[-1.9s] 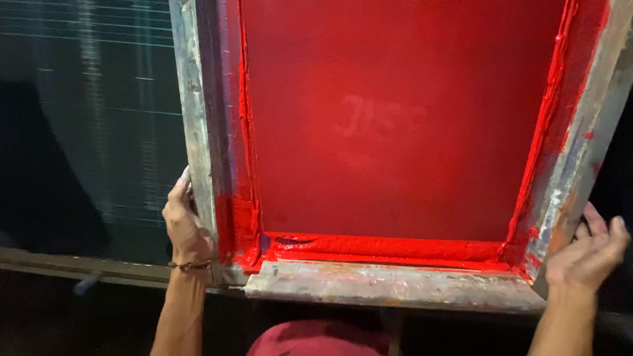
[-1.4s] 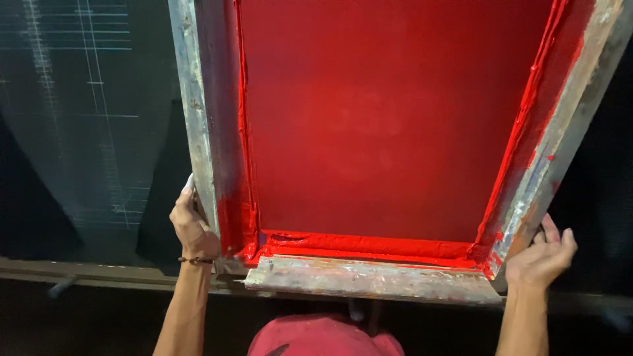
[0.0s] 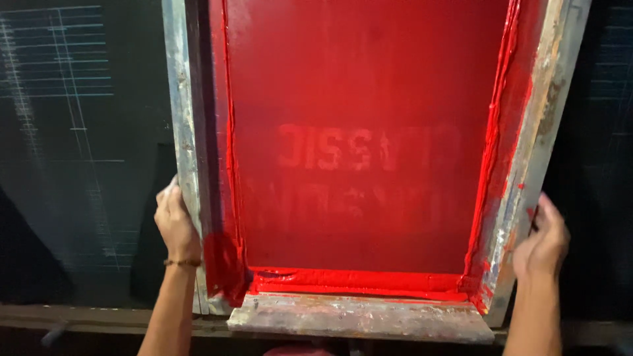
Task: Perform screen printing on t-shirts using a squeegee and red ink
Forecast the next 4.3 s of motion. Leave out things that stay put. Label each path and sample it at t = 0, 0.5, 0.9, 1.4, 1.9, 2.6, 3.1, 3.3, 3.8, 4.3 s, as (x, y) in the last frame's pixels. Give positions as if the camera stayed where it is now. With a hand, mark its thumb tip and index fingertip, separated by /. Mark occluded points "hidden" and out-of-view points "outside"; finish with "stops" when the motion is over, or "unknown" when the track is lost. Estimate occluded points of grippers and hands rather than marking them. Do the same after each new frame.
wooden printing screen with red ink: (362, 124) (361, 121) (363, 116) (368, 100) (338, 97) stops
left hand: (175, 188)/(179, 177) (177, 183)/(179, 174) (180, 184)/(178, 174) (207, 235)/(201, 219) (204, 295)/(213, 275) outside outside outside outside outside
right hand: (546, 205)/(541, 194) (542, 197)/(542, 185) (536, 200)/(539, 189) (498, 230)/(510, 220) (337, 253)/(328, 238) (58, 320)/(52, 318) outside outside outside outside

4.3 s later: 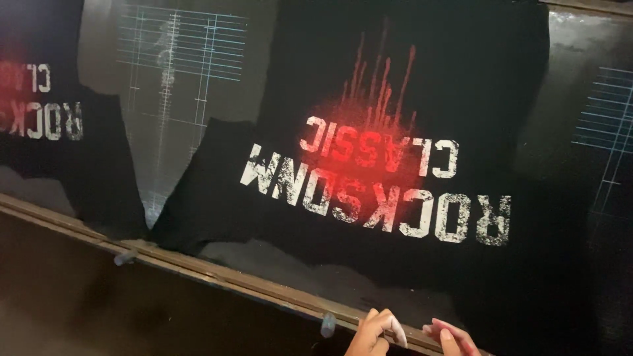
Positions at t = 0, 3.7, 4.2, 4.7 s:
left hand: (377, 353)/(402, 348) outside outside outside

